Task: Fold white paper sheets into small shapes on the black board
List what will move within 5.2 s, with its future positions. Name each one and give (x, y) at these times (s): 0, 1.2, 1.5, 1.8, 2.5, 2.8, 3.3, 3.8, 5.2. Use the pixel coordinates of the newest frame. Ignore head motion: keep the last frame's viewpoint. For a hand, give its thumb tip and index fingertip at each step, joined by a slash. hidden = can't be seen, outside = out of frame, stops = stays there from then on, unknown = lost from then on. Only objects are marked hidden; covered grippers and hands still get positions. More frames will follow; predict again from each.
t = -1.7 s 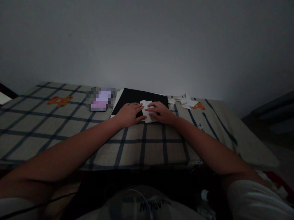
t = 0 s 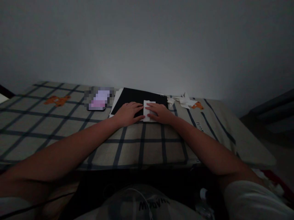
right hand: (148, 115)/(145, 108) (148, 115)/(145, 108) (148, 115)/(145, 107) (148, 115)/(147, 110) (148, 115)/(147, 110) (148, 115)/(147, 110) (149, 113)/(147, 111) (149, 116)/(147, 111) (151, 113)/(151, 115)

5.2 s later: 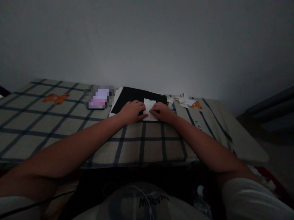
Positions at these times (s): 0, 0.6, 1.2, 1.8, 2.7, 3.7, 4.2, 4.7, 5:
right hand: (150, 112)/(150, 114) (151, 106)/(149, 109) (151, 102)/(149, 104) (151, 107)/(151, 109) (151, 118)/(152, 120) (151, 112)/(149, 114) (152, 115)/(151, 116) (152, 114)/(150, 116) (151, 109)/(151, 112)

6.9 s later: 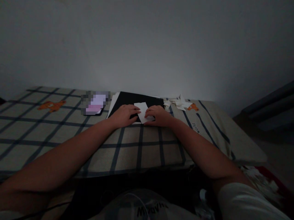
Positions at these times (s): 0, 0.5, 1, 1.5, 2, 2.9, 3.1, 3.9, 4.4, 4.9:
folded white paper sheet: (143, 112) (147, 107) (143, 114) (143, 115) (140, 115) (139, 115) (139, 115) (138, 115) (139, 112) (140, 111)
left hand: (137, 117)/(141, 113) (136, 108)/(137, 108) (136, 109)/(137, 106) (140, 119)/(144, 118) (134, 114)/(140, 115) (134, 110)/(136, 109) (134, 108)/(137, 106) (134, 108)/(138, 106) (136, 112)/(139, 104) (136, 111)/(139, 105)
right hand: (145, 124)/(145, 119) (155, 102)/(153, 103) (153, 109)/(152, 105) (151, 113)/(149, 112) (146, 119)/(143, 117) (146, 120)/(143, 115) (146, 120)/(143, 115) (145, 119)/(141, 114) (143, 120)/(140, 113) (143, 124)/(138, 117)

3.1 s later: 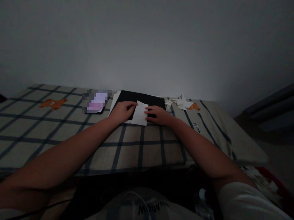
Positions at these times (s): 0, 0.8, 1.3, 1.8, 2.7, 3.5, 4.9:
left hand: (135, 107)/(138, 105) (135, 107)/(139, 105) (137, 111)/(140, 103) (137, 110)/(140, 104) (141, 111)/(144, 104) (140, 116)/(149, 110) (136, 110)/(138, 111)
right hand: (147, 119)/(143, 114) (146, 119)/(142, 113) (144, 119)/(141, 112) (144, 123)/(139, 116) (143, 126)/(138, 114) (151, 108)/(148, 104) (153, 109)/(151, 111)

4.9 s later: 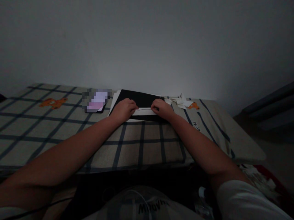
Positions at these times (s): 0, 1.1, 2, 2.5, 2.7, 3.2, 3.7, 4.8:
left hand: (136, 109)/(139, 110) (137, 110)/(138, 109) (141, 115)/(141, 111) stops
right hand: (153, 108)/(151, 110) (150, 115)/(147, 114) (146, 115)/(142, 110) stops

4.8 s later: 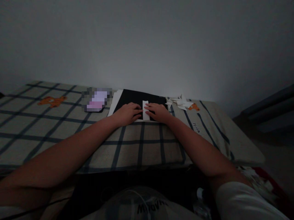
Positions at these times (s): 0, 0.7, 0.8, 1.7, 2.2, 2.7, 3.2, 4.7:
right hand: (146, 112)/(143, 108) (146, 113)/(144, 109) (146, 113)/(144, 108) (147, 111)/(143, 104) (148, 110)/(146, 109) (149, 104)/(146, 105) (149, 105)/(147, 105) (146, 116)/(144, 109)

